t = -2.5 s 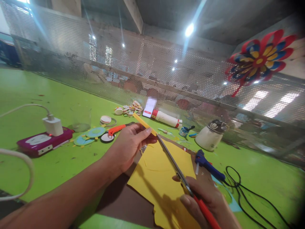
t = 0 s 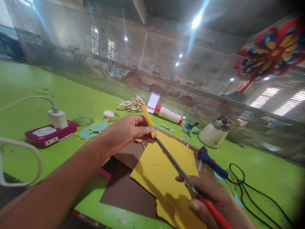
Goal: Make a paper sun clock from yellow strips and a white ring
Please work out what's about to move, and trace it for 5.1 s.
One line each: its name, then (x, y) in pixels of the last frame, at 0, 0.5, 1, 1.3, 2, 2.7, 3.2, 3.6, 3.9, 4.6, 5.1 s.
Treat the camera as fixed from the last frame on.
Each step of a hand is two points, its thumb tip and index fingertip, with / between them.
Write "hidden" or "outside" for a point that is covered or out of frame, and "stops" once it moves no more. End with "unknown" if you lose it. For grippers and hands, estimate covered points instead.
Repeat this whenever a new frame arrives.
red and yellow handled scissors: (191, 186) (191, 186) (189, 190) (193, 180) (190, 180) stops
yellow paper strip: (149, 121) (149, 120) (145, 117) (147, 116) (152, 120) (152, 121) (152, 121) (152, 122) (152, 123) (152, 123) (154, 125)
left hand: (157, 129)/(158, 130) (156, 129)/(158, 131) (152, 124)/(152, 125) (155, 123)/(153, 125) (160, 127)/(162, 128) (161, 127)/(163, 128) (162, 128)/(163, 129) (158, 125)/(160, 127) (157, 123)/(158, 125) (157, 125)/(158, 126) (159, 128)/(159, 130)
right hand: (185, 199)/(177, 183) (185, 200)/(175, 186) (187, 210)/(177, 193) (187, 192)/(182, 181) (186, 191)/(175, 175) (184, 191)/(176, 181) (183, 190)/(176, 176) (183, 189)/(175, 172) (183, 190)/(174, 173) (182, 190)/(174, 172) (181, 190)/(175, 181)

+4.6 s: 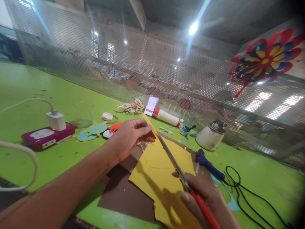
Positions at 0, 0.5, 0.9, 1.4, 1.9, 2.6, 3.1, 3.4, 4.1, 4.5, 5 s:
red and yellow handled scissors: (185, 182) (186, 182) (186, 184) (185, 182) (185, 182) (185, 183) (184, 180) (185, 179) (188, 181) (192, 185) (195, 188)
yellow paper strip: (151, 126) (152, 128) (153, 128) (153, 129) (154, 130) (154, 132) (155, 128) (156, 128) (160, 133) (161, 137) (162, 141)
left hand: (155, 128)/(157, 129) (157, 131)/(157, 133) (157, 131)/(156, 134) (154, 128)/(156, 131) (157, 130)/(157, 131) (157, 130)/(158, 132) (163, 137)/(163, 138) (161, 136)/(160, 137) (156, 145)/(154, 142) (155, 149)/(154, 144) (154, 151)/(153, 147)
right hand: (179, 192)/(172, 174) (179, 192)/(173, 184) (178, 193)/(170, 183) (177, 189)/(174, 189) (178, 190)/(176, 193) (177, 191)/(173, 189) (175, 183)/(173, 175) (179, 182)/(171, 181) (187, 189)/(174, 188) (190, 199)/(181, 194) (194, 206)/(181, 191)

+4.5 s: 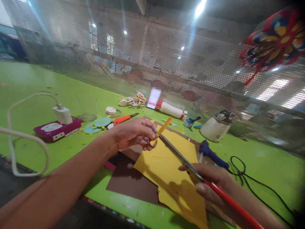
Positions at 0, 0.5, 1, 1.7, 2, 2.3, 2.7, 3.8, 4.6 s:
red and yellow handled scissors: (194, 172) (198, 175) (197, 174) (197, 174) (197, 174) (198, 174) (198, 171) (196, 169) (194, 154)
yellow paper strip: (163, 127) (165, 130) (164, 131) (164, 130) (165, 130) (165, 130) (168, 126) (169, 124) (159, 155)
left hand: (157, 139)/(156, 134) (157, 140)/(155, 137) (157, 141)/(155, 137) (157, 140)/(154, 136) (158, 140)/(156, 137) (159, 140)/(156, 137) (160, 141)/(158, 136) (163, 134)/(160, 136) (159, 132)/(158, 134)
right hand: (192, 185)/(184, 181) (196, 191)/(183, 178) (193, 189)/(184, 181) (193, 191)/(184, 177) (192, 192)/(186, 179) (193, 190)/(186, 178) (192, 184)/(188, 179) (189, 180)/(189, 181) (189, 161)/(186, 157)

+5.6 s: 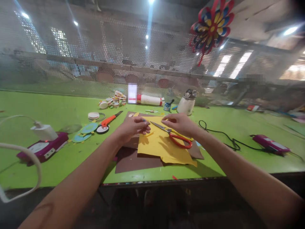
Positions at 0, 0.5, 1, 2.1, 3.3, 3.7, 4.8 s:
left hand: (151, 125)/(149, 126) (155, 128)/(153, 130) (159, 131)/(153, 130) (160, 134)/(157, 134) (153, 125)/(152, 126) (126, 110)/(125, 110) (124, 106)/(122, 108)
right hand: (163, 122)/(162, 123) (155, 124)/(153, 127) (156, 128)/(156, 133) (158, 137)/(157, 139) (159, 125)/(157, 128) (157, 126)/(156, 130) unknown

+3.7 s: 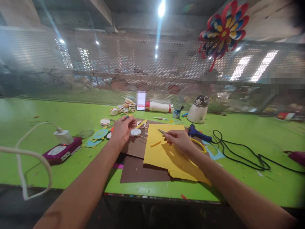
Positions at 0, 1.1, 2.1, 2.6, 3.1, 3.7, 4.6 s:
white ring with yellow strips: (141, 124) hidden (160, 138) (163, 141) (163, 140) (162, 137) (159, 133)
left hand: (134, 117)/(132, 117) (131, 114)/(130, 115) (159, 137)/(158, 137) (164, 141)/(161, 141) (164, 139)/(162, 140) (162, 136)/(161, 138) (159, 132)/(156, 133)

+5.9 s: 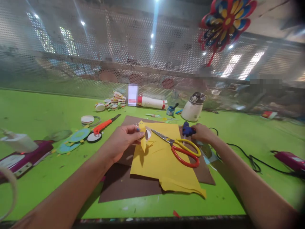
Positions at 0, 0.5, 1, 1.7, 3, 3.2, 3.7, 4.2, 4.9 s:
white ring with yellow strips: (145, 134) (146, 137) (147, 138) (145, 138) (147, 143) stops
blue hot glue gun: (189, 130) (189, 127) (192, 122) (184, 125) (170, 136) (171, 137) (170, 137) (170, 138) (169, 141)
left hand: (147, 134)/(145, 135) (148, 135)/(145, 137) (150, 138)/(146, 139) (148, 136)/(143, 138) (147, 141)/(144, 144) stops
right hand: (190, 134)/(191, 131) (193, 131)/(191, 126) (192, 128)/(193, 124) (189, 128)/(184, 136) (173, 145)/(177, 155) (173, 146)/(177, 156) (172, 146)/(178, 156) (172, 148)/(178, 156) (173, 149)/(175, 151)

